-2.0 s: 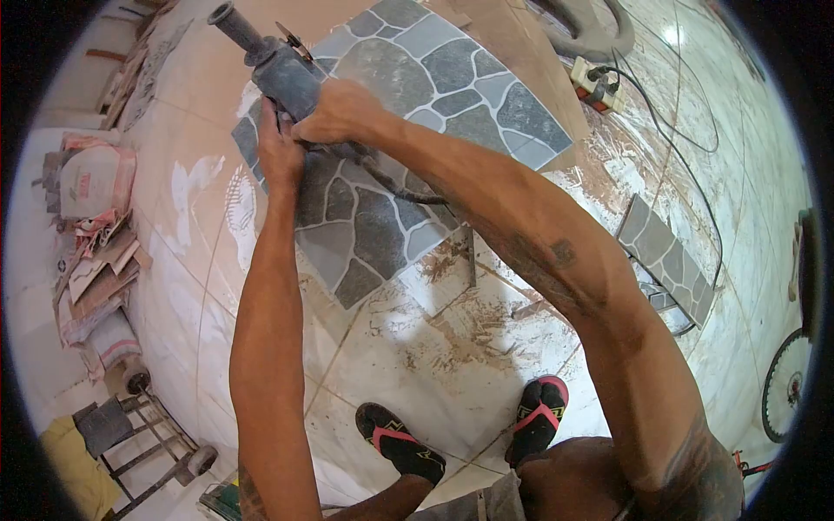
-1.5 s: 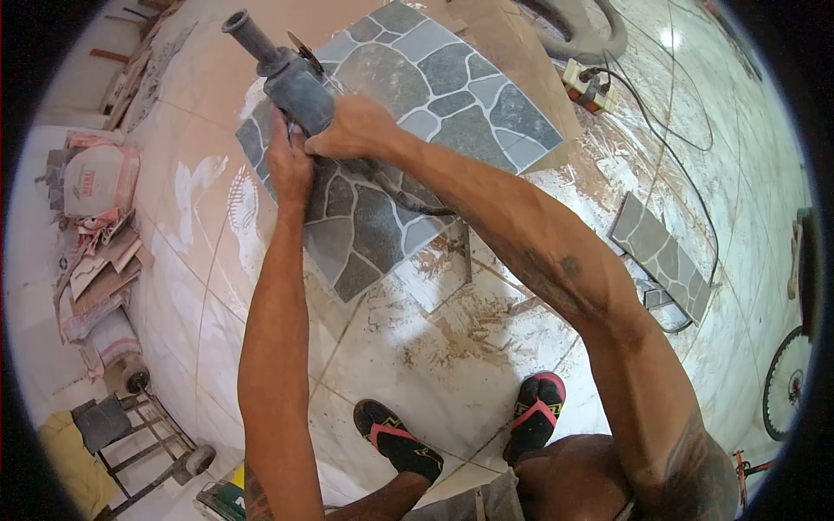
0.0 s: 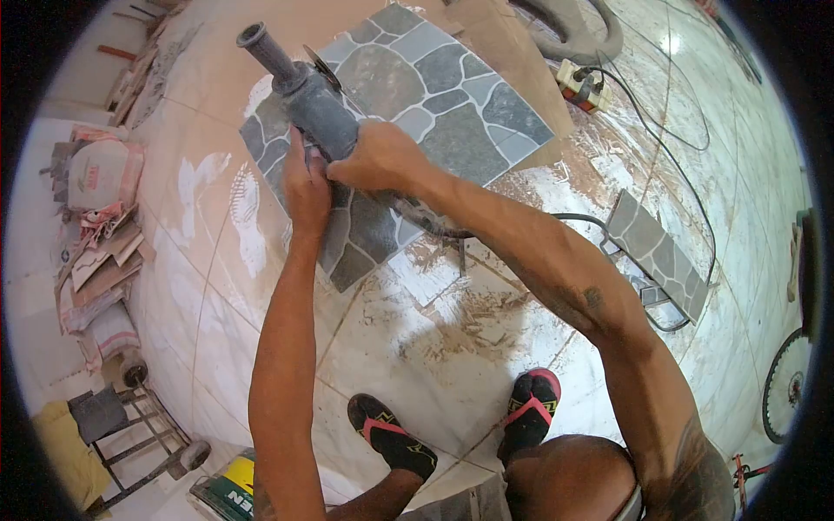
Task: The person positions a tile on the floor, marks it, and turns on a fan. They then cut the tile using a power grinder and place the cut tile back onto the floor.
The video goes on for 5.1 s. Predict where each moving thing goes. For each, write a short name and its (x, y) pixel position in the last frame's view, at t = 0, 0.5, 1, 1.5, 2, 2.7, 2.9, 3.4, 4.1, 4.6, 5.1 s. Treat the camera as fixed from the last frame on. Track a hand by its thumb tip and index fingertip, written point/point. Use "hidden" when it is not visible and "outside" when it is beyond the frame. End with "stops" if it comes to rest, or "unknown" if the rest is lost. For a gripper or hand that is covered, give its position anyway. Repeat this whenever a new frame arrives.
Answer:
gray angle grinder: (321, 115) (297, 87) (288, 78) (291, 80) (297, 89) (302, 91) (300, 90) (309, 101) (315, 110) (320, 116) (330, 129)
left hand: (315, 152)/(294, 126) (297, 120)/(276, 97) (292, 111)/(269, 91) (293, 113)/(270, 94) (297, 120)/(276, 98) (303, 126)/(281, 102) (300, 124)/(278, 102) (311, 138)/(285, 113) (316, 149)/(291, 122) (322, 155)/(296, 128) (328, 169)/(302, 140)
right hand: (338, 169)/(367, 158) (304, 132)/(333, 118) (293, 120)/(325, 106) (295, 124)/(326, 109) (303, 135)/(328, 116) (314, 133)/(333, 121) (312, 133)/(332, 120) (324, 154)/(347, 141) (328, 165)/(359, 151) (333, 172)/(366, 156) (343, 190)/(378, 173)

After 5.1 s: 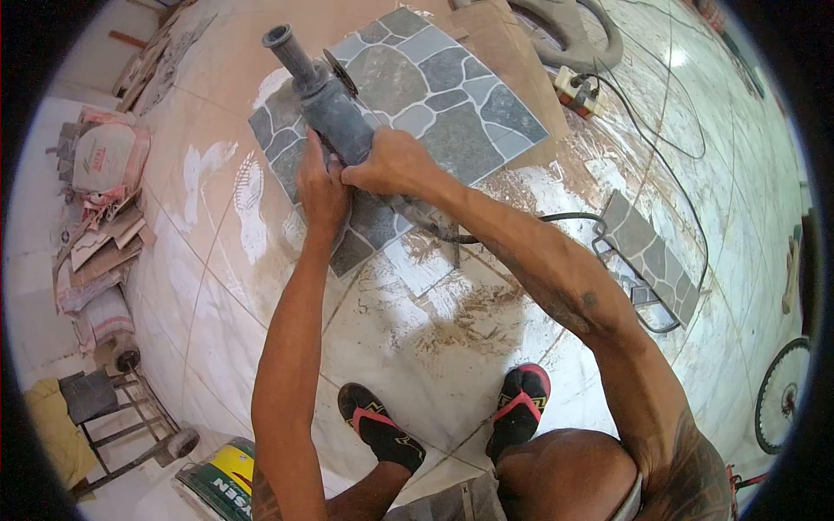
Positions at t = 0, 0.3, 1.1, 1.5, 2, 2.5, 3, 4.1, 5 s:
gray angle grinder: (338, 120) (344, 128) (359, 149) (337, 118) (341, 126) (362, 154) (383, 181) (345, 130) (371, 164)
left hand: (333, 157)/(310, 129) (339, 165)/(313, 135) (353, 185)/(330, 152) (336, 154)/(312, 127) (339, 161)/(314, 131) (357, 191)/(329, 157) (371, 219)/(349, 186) (344, 166)/(318, 136) (364, 201)/(339, 166)
right hand: (347, 175)/(380, 163) (358, 186)/(390, 168) (377, 212)/(404, 192) (346, 169)/(374, 158) (350, 181)/(380, 170) (382, 216)/(409, 200) (408, 253)/(436, 226) (350, 186)/(390, 173) (389, 232)/(417, 209)

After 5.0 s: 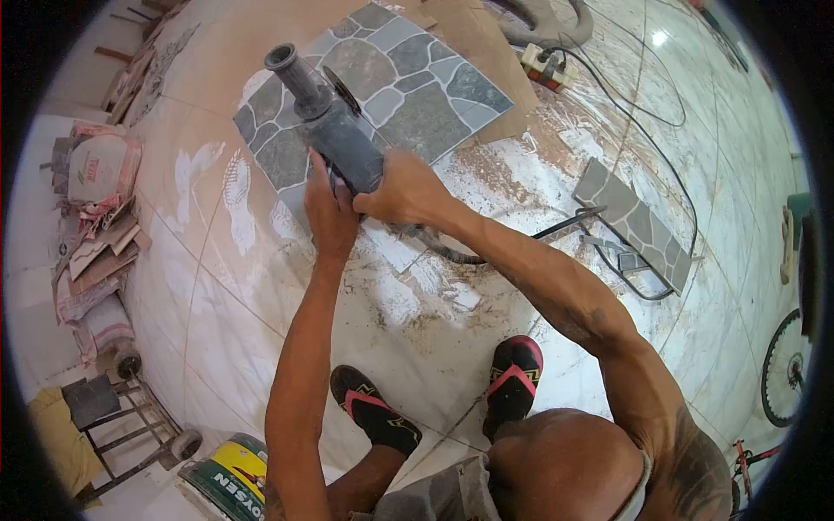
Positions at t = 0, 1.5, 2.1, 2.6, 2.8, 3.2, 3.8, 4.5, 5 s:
gray angle grinder: (343, 142) (359, 152) (374, 170) (382, 181) (387, 186) (395, 197) (407, 209) (437, 220) (445, 194)
left hand: (339, 178)/(314, 148) (353, 192)/(335, 161) (362, 214)/(345, 181) (370, 229)/(354, 196) (370, 236)/(357, 202) (371, 247)/(363, 210) (373, 255)/(370, 218) (380, 249)/(370, 218) (399, 205)/(386, 177)
right hand: (361, 202)/(388, 181) (384, 214)/(407, 191) (397, 234)/(425, 209) (416, 251)/(438, 225) (420, 259)/(444, 231) (427, 269)/(451, 239) (434, 280)/(460, 252) (461, 297)/(485, 269) (463, 271)/(486, 244)

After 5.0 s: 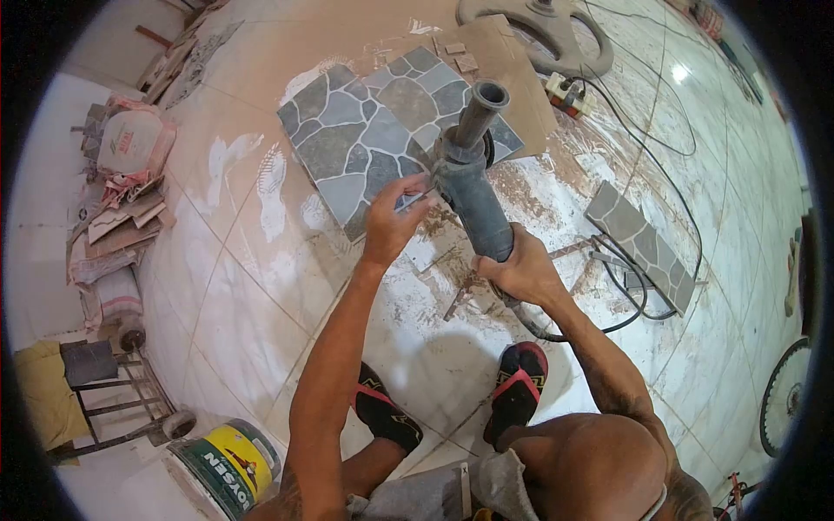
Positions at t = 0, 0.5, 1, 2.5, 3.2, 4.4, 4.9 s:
gray angle grinder: (472, 195) (463, 191) (454, 183) (592, 203) (583, 204) (574, 209) (570, 208)
gray stone-pattern tile: (351, 147) (351, 147) (351, 147) (368, 143) (359, 151) (355, 153) (335, 154)
left hand: (430, 202)/(421, 176) (427, 194)/(419, 177) (426, 193)/(420, 184) (377, 203)/(370, 186) (353, 189)/(321, 193) (325, 182)/(340, 184) (290, 180)/(306, 190)
right hand: (483, 263)/(504, 245) (475, 257)/(496, 240) (465, 246)/(492, 230) (599, 260)/(619, 239) (593, 250)/(615, 223) (580, 267)/(605, 233) (579, 274)/(598, 246)

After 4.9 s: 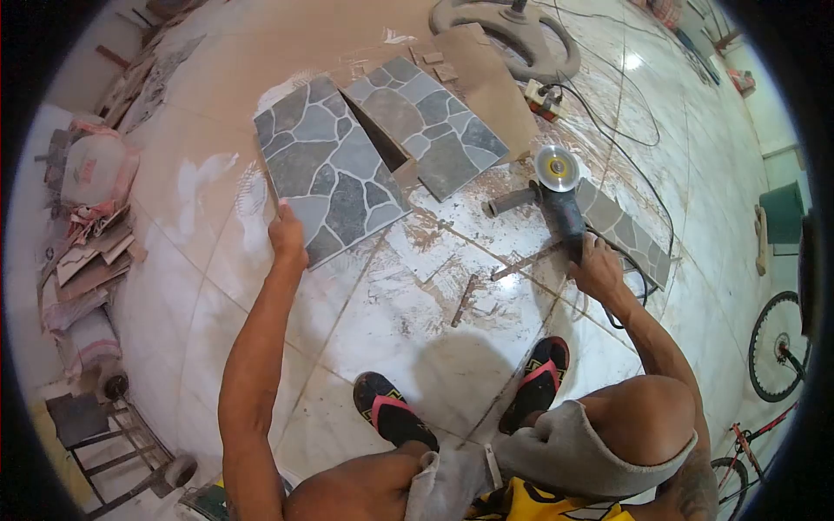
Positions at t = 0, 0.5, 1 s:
gray stone-pattern tile: (326, 169) (301, 156) (282, 148)
left hand: (282, 200)/(297, 209) (247, 179)/(260, 193) (238, 168)/(249, 180)
right hand: (575, 266)/(589, 240) (529, 317)/(525, 273) (456, 385)/(457, 350)

